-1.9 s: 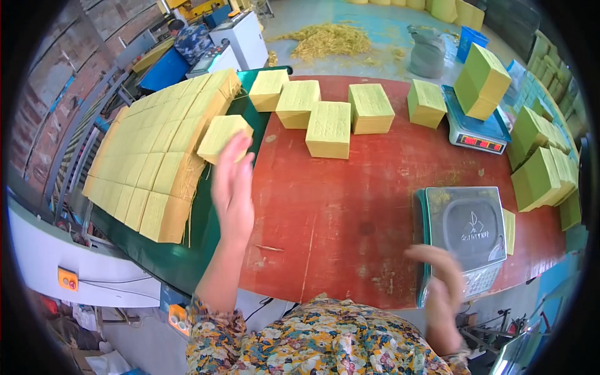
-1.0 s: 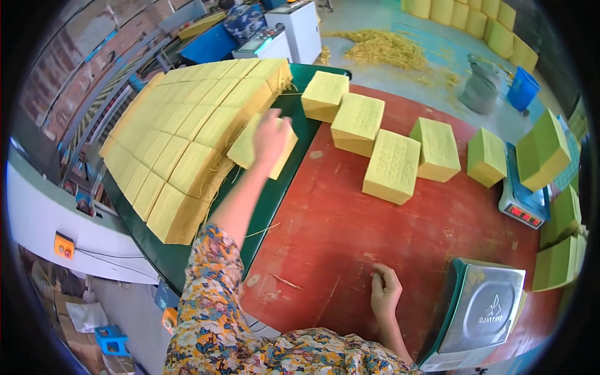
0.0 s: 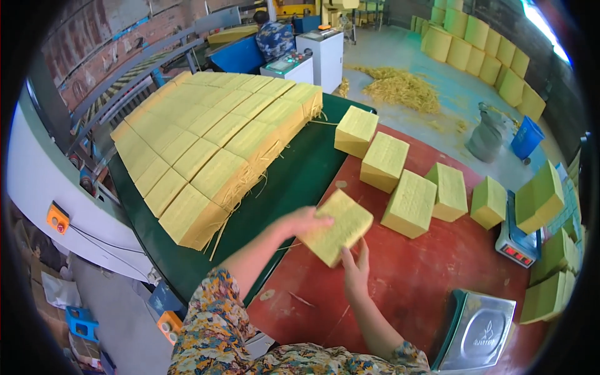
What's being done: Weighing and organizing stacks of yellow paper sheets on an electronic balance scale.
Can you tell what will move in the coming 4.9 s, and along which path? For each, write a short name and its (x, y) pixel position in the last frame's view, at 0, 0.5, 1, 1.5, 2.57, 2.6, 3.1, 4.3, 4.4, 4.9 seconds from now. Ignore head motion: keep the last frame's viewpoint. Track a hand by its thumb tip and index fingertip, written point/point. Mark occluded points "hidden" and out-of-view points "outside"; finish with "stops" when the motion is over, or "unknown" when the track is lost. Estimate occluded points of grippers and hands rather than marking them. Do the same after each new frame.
thick stack of yellow paper: (336, 227) (363, 330) (369, 362) (371, 359) hidden hidden (328, 357) (491, 322) (490, 319) (505, 332)
left hand: (333, 223)/(331, 220) (360, 326)/(350, 307) (369, 367)/(371, 343) (349, 345)/(359, 337) unknown
right hand: (344, 250)/(358, 238) (370, 357)/(383, 335) outside/(360, 372) outside/(387, 374) outside/(400, 366) outside/(410, 368) outside/(367, 358) (502, 329)/(491, 322) (499, 328)/(490, 323) outside/(482, 372)

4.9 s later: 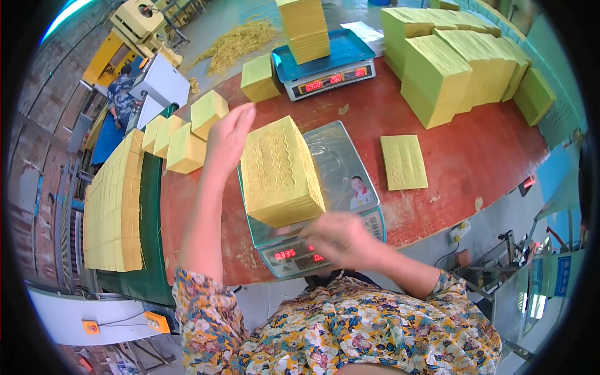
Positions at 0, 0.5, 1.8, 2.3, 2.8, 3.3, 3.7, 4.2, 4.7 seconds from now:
thick stack of yellow paper: (152, 134) (152, 134) (152, 134) (152, 134) (152, 134) (152, 134) (166, 138) (163, 176) (195, 258)
left hand: (253, 111)/(253, 108) (278, 119)/(269, 140) (304, 207)/(298, 162) (278, 217)/(257, 170) (169, 220)/(170, 212) (143, 161)/(146, 160) (160, 118)/(159, 114) (158, 160)/(157, 154) (204, 256)/(200, 234)
right hand: (313, 244)/(308, 234) (281, 245)/(274, 237) (309, 249)/(306, 242) (272, 278)/(264, 274) (201, 266)/(198, 263) (184, 223)/(180, 219) (173, 210)/(166, 202) (178, 209)/(176, 208) (235, 276)/(231, 273)

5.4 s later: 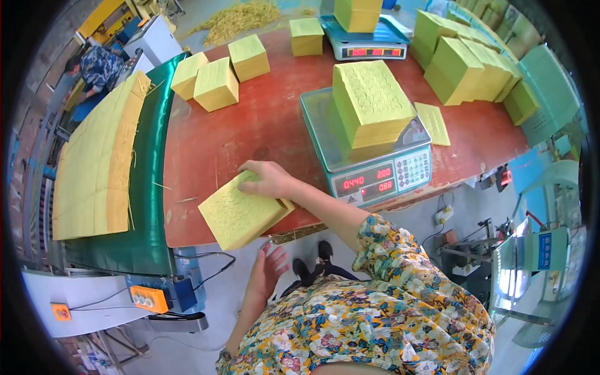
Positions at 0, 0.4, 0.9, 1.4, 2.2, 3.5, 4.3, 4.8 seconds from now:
thick stack of yellow paper: (245, 210) (244, 225) (241, 236) (222, 236) (384, 96) (243, 181) (234, 180) (232, 178)
left hand: (262, 249)/(271, 242) (219, 247)/(239, 232) (212, 246)/(229, 235) (223, 243)/(244, 223) (365, 117)/(331, 91) (250, 219)/(196, 189) (249, 213)/(205, 180) (234, 202)/(194, 175)
right hand: (241, 188)/(243, 169) (264, 235)/(274, 210) (288, 242)/(283, 235) (297, 243)/(282, 217) (459, 98)/(415, 86) (280, 203)/(284, 164) (211, 193)/(205, 159) (247, 141)/(235, 153)

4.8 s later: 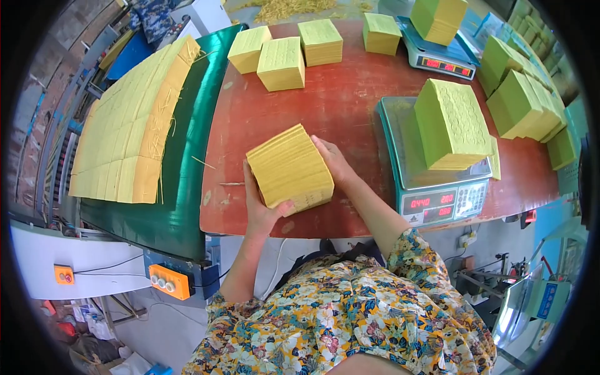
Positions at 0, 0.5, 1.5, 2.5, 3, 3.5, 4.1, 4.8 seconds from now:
thick stack of yellow paper: (451, 125) (451, 125) (451, 125) (451, 125) (449, 146) (447, 144) (444, 141) (432, 130)
thick stack of yellow paper: (290, 171) (330, 184) (484, 99) (466, 92) (495, 87) (487, 76) (478, 74) (451, 61)
left hand: (292, 200)/(248, 161) (282, 174)/(293, 168) (466, 55)/(453, 66) (416, 44)/(411, 59) unknown
right hand: (315, 135)/(297, 145) (350, 203)/(348, 163) (508, 92)/(476, 95) (504, 100)/(479, 92) (482, 99)/(466, 82) (472, 81)/(454, 63) (465, 77)/(446, 61) (485, 84)/(469, 68)

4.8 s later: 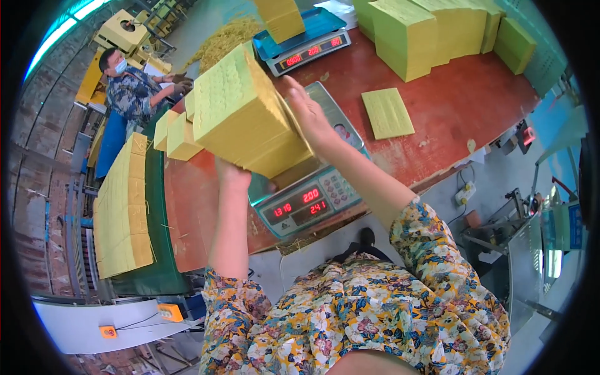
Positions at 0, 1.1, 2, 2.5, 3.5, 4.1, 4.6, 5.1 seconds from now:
thick stack of yellow paper: (279, 152) (291, 131) (300, 135) (299, 138) (301, 140) (285, 133) stops
thick stack of yellow paper: (242, 108) (271, 86) (272, 90) (272, 94) (272, 92) (254, 99) stops
left hand: (222, 136)/(232, 126) (283, 257)/(288, 249) (237, 79)/(257, 77) (243, 89)/(261, 82) (249, 122)/(266, 106) (228, 187)/(234, 171) (347, 262)/(350, 247) (356, 275)/(362, 254)
right hand: (290, 92)/(287, 81) (296, 269)/(294, 264) (287, 159)/(286, 170) (289, 144)/(284, 152) (319, 120)/(317, 105) (356, 156)/(343, 149) (369, 257)/(361, 259) (365, 274)/(357, 272)

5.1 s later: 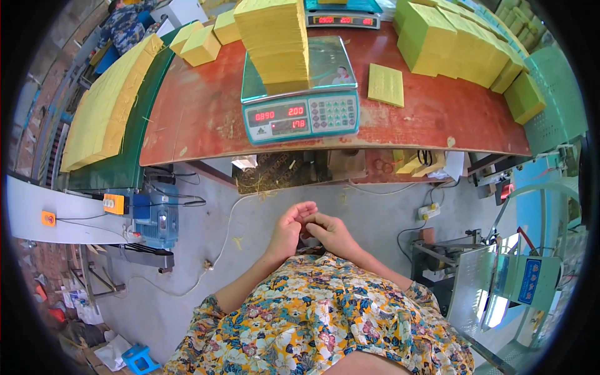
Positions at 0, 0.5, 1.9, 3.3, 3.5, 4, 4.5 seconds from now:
thin bundle of yellow sheets: (385, 84) (385, 84) (385, 82) (412, 113) (409, 121) (422, 105) (413, 105)
left hand: (300, 225)/(312, 205) (216, 105)/(225, 96) (272, 76)/(273, 72) (388, 126)/(388, 116) (384, 126)/(386, 118) (401, 116)/(396, 113) (399, 120)/(391, 120)
right hand: (309, 227)/(302, 224) (312, 200)/(304, 199) (388, 102)/(391, 90) (423, 142)/(420, 131) (418, 130)/(416, 119) (419, 126)/(414, 121) (408, 132)/(399, 128)

